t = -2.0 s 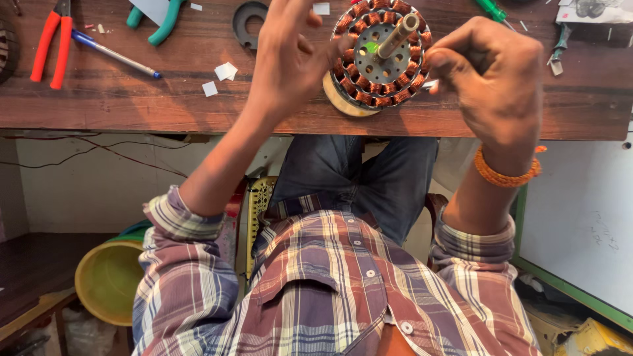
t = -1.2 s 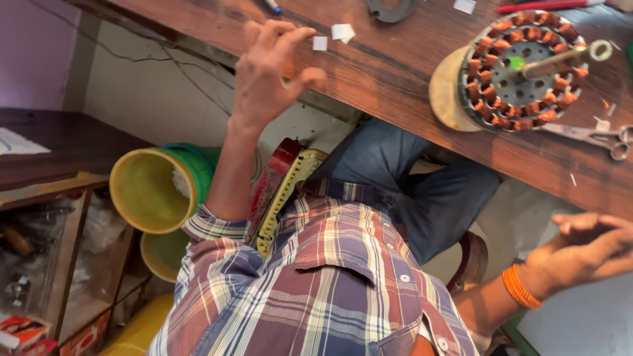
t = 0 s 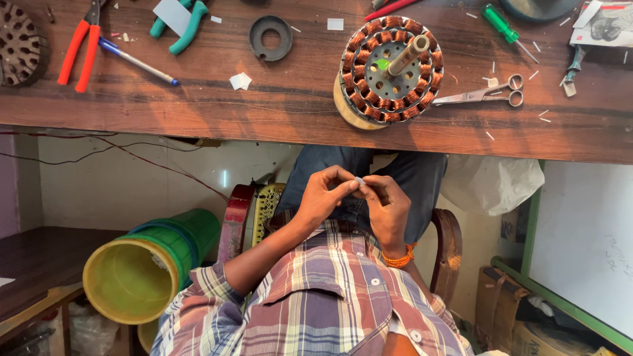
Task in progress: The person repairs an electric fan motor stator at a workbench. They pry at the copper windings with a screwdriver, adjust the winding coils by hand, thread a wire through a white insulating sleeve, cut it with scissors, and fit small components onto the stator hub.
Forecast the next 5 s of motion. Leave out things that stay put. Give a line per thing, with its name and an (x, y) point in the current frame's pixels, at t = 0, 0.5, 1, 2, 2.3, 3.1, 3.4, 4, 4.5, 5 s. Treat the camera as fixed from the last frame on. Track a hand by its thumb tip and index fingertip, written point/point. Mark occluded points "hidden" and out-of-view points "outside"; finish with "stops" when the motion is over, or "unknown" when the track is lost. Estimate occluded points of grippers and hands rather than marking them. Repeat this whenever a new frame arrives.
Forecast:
small white insulating paper piece: (359, 181) (357, 186) (344, 187) (463, 159) (461, 140) (425, 118) (412, 116) (419, 121) (411, 120) hidden
left hand: (354, 184)/(355, 184) (350, 186)/(352, 185) (337, 188)/(339, 189) (409, 99)/(445, 69) (358, 86)/(370, 69) (363, 82)/(346, 87) (332, 126)/(315, 116) (295, 179)/(311, 170) (255, 175)/(288, 163) (298, 137)/(307, 147)
right hand: (363, 186)/(365, 179) (359, 186)/(362, 185) (347, 191)/(347, 184) (468, 162)/(471, 163) (471, 142)/(478, 144) (433, 118)/(445, 120) (419, 118)/(429, 117) (436, 120)/(437, 115) (424, 114)/(425, 112) (437, 123)/(442, 130)

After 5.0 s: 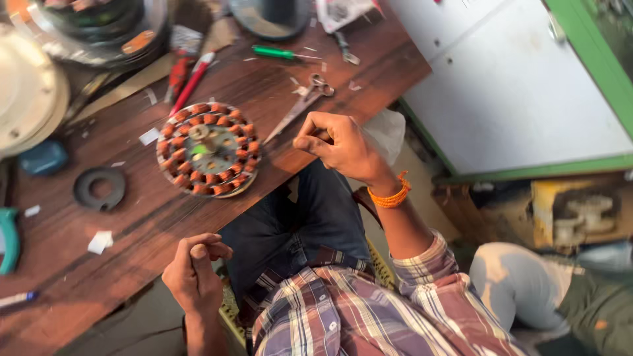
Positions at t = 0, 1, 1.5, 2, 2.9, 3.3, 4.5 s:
fan motor stator with copper windings: (209, 149) (209, 149) (209, 149) (191, 153) (199, 153) (214, 152) (206, 159)
left hand: (197, 239)/(214, 236) (193, 217)/(187, 210) (192, 195)/(158, 193) (190, 195)/(163, 196) (194, 200)/(189, 209) (224, 187)/(222, 189) (225, 167)/(131, 157)
right hand: (291, 145)/(301, 144) (355, 154)/(347, 156) (335, 171)/(332, 166) (338, 173)/(333, 169) (358, 171)/(349, 165) (360, 160)/(354, 158) (357, 157)/(351, 155)

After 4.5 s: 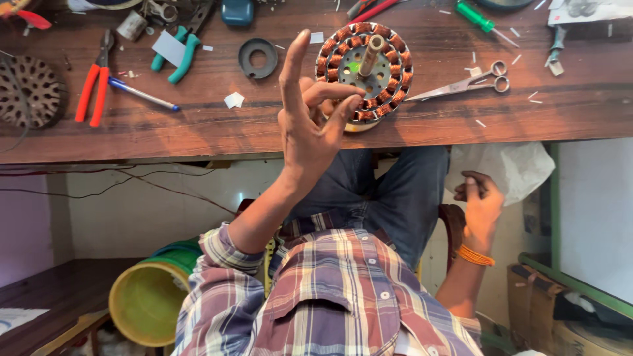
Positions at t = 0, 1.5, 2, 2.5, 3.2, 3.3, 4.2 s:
left hand: (357, 101)/(297, 43) (371, 135)/(375, 120) (384, 123)/(387, 119) (381, 129)/(380, 122) (387, 130)/(390, 96) (383, 132)/(392, 97) (386, 132)/(398, 110)
right hand: (469, 176)/(463, 171) (476, 139)/(463, 143) (465, 139)/(454, 141) (457, 122)/(442, 121) (426, 128)/(426, 144) (427, 126)/(427, 144) (417, 123)/(412, 140)

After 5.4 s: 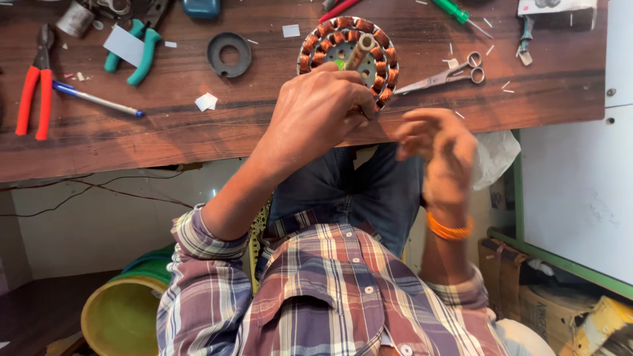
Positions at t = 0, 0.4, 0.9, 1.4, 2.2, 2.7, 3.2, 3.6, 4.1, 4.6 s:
left hand: (362, 121)/(367, 111) (362, 116)/(366, 108) (360, 121)/(362, 108) (358, 116)/(358, 104) (366, 111)/(369, 98) (365, 109)/(366, 98) (362, 109)/(362, 101) stops
right hand: (453, 133)/(410, 116) (384, 148)/(394, 139) (429, 161)/(389, 156) (361, 185)/(345, 146) (372, 160)/(370, 119) (376, 140)/(370, 96) (383, 123)/(381, 81) (387, 122)/(387, 82) (378, 133)/(371, 95) (362, 149)/(354, 103)

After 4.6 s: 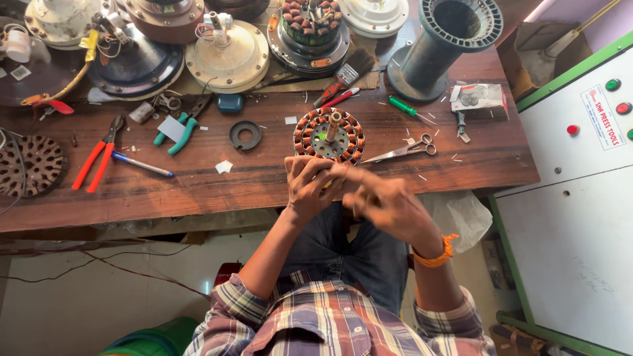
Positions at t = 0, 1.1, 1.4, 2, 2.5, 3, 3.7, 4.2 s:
left hand: (345, 175)/(343, 168) (336, 184)/(334, 177) (348, 180)/(347, 174) (348, 182)/(347, 175) (333, 179)/(329, 172) (298, 169)/(297, 167) (281, 167)/(284, 167) (274, 190)/(282, 195)
right hand: (347, 203)/(338, 168) (352, 226)/(346, 206) (378, 175)/(379, 169) (349, 177)/(354, 173) (393, 143)/(394, 145) (351, 157)/(354, 156) (355, 143)/(353, 136) (374, 134)/(377, 135)

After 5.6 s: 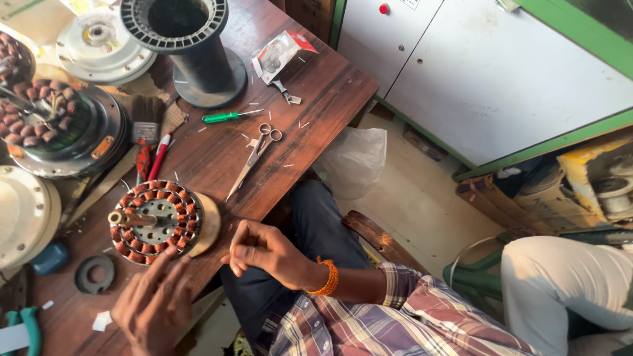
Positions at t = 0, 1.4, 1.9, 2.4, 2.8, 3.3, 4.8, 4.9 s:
fan motor stator with copper windings: (154, 222) (154, 222) (154, 222) (154, 222) (154, 222) (163, 223) (141, 244) (141, 243)
left hand: (182, 277)/(185, 258) (246, 244)/(249, 255) (254, 241)/(258, 249) (208, 262)/(211, 266) (251, 235)/(245, 214) (230, 215)/(224, 212) (244, 203)/(188, 204) (245, 203)/(190, 204)
right hand: (233, 251)/(237, 253) (269, 243)/(271, 238) (282, 241)/(286, 236) (301, 221)/(301, 220) (303, 201)/(300, 205) (310, 180)/(303, 176) (247, 185)/(247, 183) (250, 182)/(248, 182)

